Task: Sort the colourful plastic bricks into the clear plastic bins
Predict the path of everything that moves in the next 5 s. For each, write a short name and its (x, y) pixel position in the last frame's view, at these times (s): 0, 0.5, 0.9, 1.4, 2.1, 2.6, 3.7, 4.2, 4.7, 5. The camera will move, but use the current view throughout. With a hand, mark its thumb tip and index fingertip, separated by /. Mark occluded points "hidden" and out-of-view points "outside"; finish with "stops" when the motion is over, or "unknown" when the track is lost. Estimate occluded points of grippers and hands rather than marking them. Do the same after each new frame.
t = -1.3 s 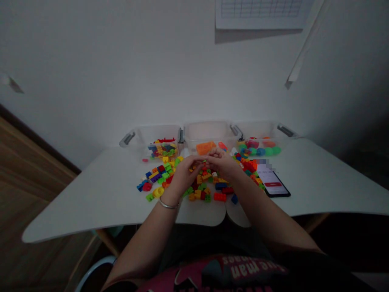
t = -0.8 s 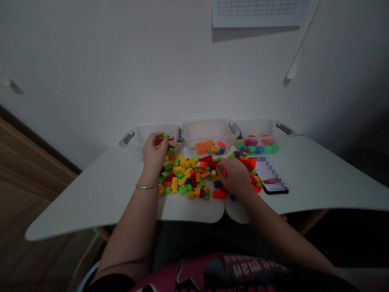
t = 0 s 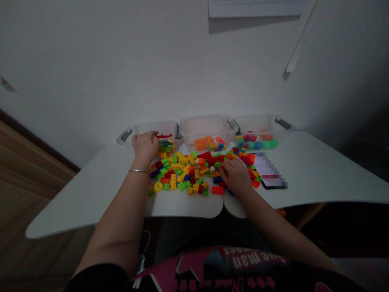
left hand: (155, 137)/(158, 135) (209, 176)/(208, 175) (209, 175)/(207, 175) (207, 173)/(207, 175) (208, 172)/(208, 174) (207, 179)/(208, 173) (168, 135)/(167, 132) (174, 140)/(170, 131) (200, 164)/(202, 161) (200, 165)/(205, 158)

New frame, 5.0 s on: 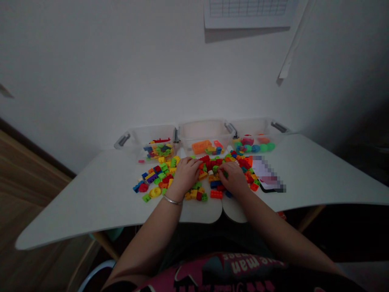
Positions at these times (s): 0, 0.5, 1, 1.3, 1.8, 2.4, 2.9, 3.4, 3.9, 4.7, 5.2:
orange brick: hidden (200, 167) (195, 163) (195, 169) (223, 132) hidden hidden hidden hidden hidden hidden
long red brick: (204, 160) (204, 160) (204, 160) (204, 160) (204, 160) (204, 160) (204, 160) (202, 162) (202, 163) (205, 157) (225, 123)
left hand: (199, 169)/(203, 162) (199, 169)/(201, 165) (194, 167)/(193, 159) (198, 173)/(198, 163) (188, 168)/(190, 164) (191, 169)/(193, 167) (190, 170)/(193, 167) (191, 170)/(194, 168) (191, 170)/(194, 169) (191, 169)/(194, 168) (189, 169)/(191, 165)
right hand: (219, 170)/(218, 172) (220, 169)/(216, 169) (211, 172)/(206, 165) (203, 176)/(196, 170) (225, 132)/(220, 130) (217, 134)/(217, 142) (210, 149)/(207, 148) (205, 164)/(205, 159) (206, 163)/(206, 163) (206, 160)/(205, 156) (229, 126)/(223, 122)

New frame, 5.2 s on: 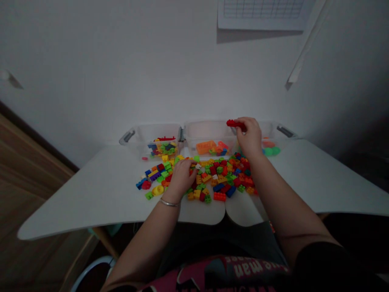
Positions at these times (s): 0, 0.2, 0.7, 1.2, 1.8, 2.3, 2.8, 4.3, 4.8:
long red brick: (236, 124) (226, 132) (218, 148) stops
left hand: (195, 169)/(197, 164) (196, 169)/(197, 165) (196, 169)/(198, 166) (197, 169)/(198, 167) (197, 169)/(199, 167) (198, 169)/(199, 168) (197, 169)/(199, 167) (177, 149)/(177, 143) (171, 139)/(175, 138)
right hand: (239, 126)/(233, 123) (229, 130)/(224, 129) (224, 134)/(222, 139) (230, 152)/(224, 153) (219, 163)/(217, 162) (219, 163)/(216, 160) (220, 162)/(219, 161) (225, 169)/(223, 168) (230, 169)/(224, 167)

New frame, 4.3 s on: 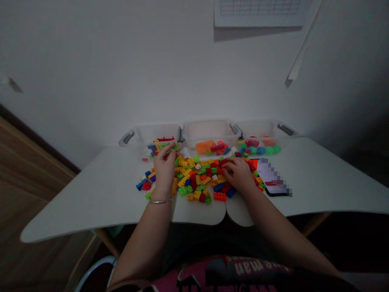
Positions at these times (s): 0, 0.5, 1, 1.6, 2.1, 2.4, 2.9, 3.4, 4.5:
small orange brick: hidden hidden hidden hidden (229, 169) (231, 169) (237, 150) (233, 127) hidden
left hand: (175, 150)/(176, 144) (170, 140)/(173, 139) (178, 147)/(174, 137) (205, 173)/(208, 170) (206, 175)/(208, 171) (206, 175)/(210, 175) (197, 171)/(200, 171) (198, 172)/(202, 173) (199, 174)/(202, 175)
right hand: (225, 169)/(222, 168) (229, 168)/(223, 167) (227, 168)/(222, 167) (222, 170)/(221, 169) (224, 169)/(223, 170) (226, 169)/(223, 160) (236, 152)/(232, 146) (232, 128)/(228, 125) (215, 172)/(211, 168)

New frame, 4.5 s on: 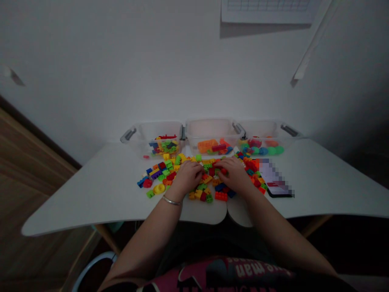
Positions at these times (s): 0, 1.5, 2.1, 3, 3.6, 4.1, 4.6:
small lime green brick: hidden hidden (224, 168) (238, 127) hidden hidden hidden
left hand: (201, 173)/(204, 174) (201, 172)/(204, 175) (201, 173)/(205, 175) (201, 173)/(204, 175) (201, 173)/(203, 175) (200, 171)/(204, 172) (183, 161)/(186, 155)
right hand: (218, 172)/(214, 168) (224, 169)/(221, 167) (224, 169)/(222, 164) (240, 131)/(239, 126) (232, 134)/(227, 138) (227, 149)/(230, 132) (217, 170)/(213, 166)

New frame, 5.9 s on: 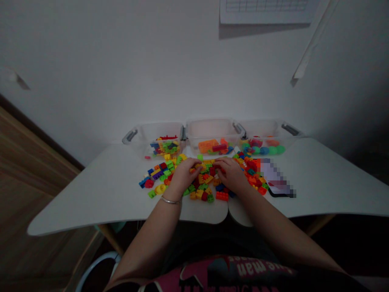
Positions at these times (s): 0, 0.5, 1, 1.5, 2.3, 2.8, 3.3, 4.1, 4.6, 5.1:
yellow brick: (198, 166) (209, 167) (208, 167) (232, 135) hidden hidden hidden hidden hidden hidden
long yellow brick: hidden hidden hidden (207, 162) (207, 162) (207, 162) (207, 162) (212, 161) (233, 131) hidden
left hand: (201, 166)/(201, 163) (204, 171)/(207, 165) (204, 171)/(203, 153) (190, 163)/(194, 161) (188, 165)/(190, 161) (188, 165)/(191, 163) (198, 166)/(201, 159) (200, 175)/(208, 170) (203, 175)/(208, 176) (203, 174)/(207, 176)
right hand: (218, 169)/(213, 165) (214, 169)/(211, 164) (211, 171)/(210, 167) (236, 138)/(233, 132) (224, 139)/(223, 137) (231, 135)/(226, 133) (212, 165)/(209, 160) (219, 160)/(215, 157) (238, 134)/(233, 133) (232, 136)/(227, 137)

